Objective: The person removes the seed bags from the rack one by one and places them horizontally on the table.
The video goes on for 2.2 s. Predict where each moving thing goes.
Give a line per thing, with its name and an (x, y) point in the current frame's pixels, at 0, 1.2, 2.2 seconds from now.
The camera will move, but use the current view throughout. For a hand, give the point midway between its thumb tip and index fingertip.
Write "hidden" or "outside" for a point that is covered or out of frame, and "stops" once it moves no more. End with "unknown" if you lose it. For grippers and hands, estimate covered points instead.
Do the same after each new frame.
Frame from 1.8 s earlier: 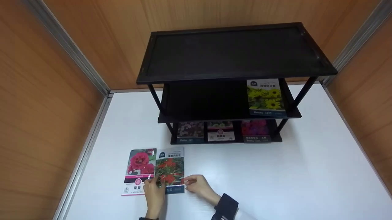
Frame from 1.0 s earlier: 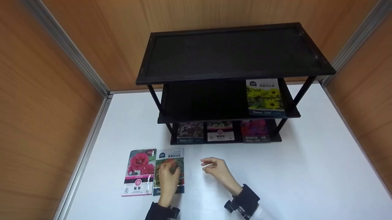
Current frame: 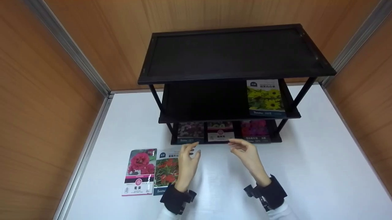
left hand: (196, 147) (226, 119) (245, 106)
right hand: (228, 145) (271, 113) (283, 103)

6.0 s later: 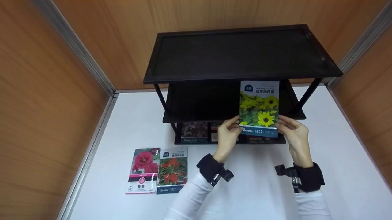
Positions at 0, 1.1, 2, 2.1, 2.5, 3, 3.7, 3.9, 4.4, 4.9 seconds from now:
yellow sunflower seed packet: (259, 108) (249, 119) (235, 131) (233, 132) (228, 138) (221, 145) (211, 153) (209, 154) (206, 158) (201, 163)
left hand: (238, 122) (227, 133) (213, 146) (212, 147) (207, 153) (200, 160) (191, 166) (190, 168) (187, 171) (183, 176)
right hand: (274, 120) (264, 132) (252, 145) (249, 146) (243, 151) (236, 157) (224, 165) (223, 166) (219, 168) (213, 172)

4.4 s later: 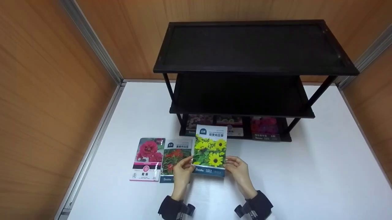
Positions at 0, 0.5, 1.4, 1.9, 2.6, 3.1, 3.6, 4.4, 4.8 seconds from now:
yellow sunflower seed packet: (210, 151) (205, 155) (201, 161) stops
left hand: (190, 162) (186, 167) (183, 173) (183, 171) (183, 172) (184, 170) (186, 156) (186, 135) (185, 130)
right hand: (222, 162) (217, 165) (212, 170) (213, 170) (213, 170) (215, 169) (216, 158) (214, 139) (211, 132)

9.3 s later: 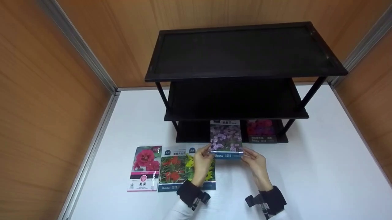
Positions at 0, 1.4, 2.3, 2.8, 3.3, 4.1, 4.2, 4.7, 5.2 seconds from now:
purple flower seed packet: (226, 138) (228, 153) (228, 159) (228, 162) (229, 164) stops
left hand: (209, 150) (211, 165) (211, 172) (212, 174) (212, 177) (212, 178) (212, 178) (212, 178) (211, 173)
right hand: (240, 153) (242, 168) (242, 174) (242, 176) (243, 178) (243, 179) (243, 179) (244, 180) (246, 174)

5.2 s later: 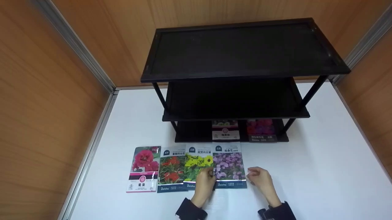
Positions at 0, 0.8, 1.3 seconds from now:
left hand: (211, 173) (210, 149) (210, 138)
right hand: (246, 174) (242, 150) (240, 139)

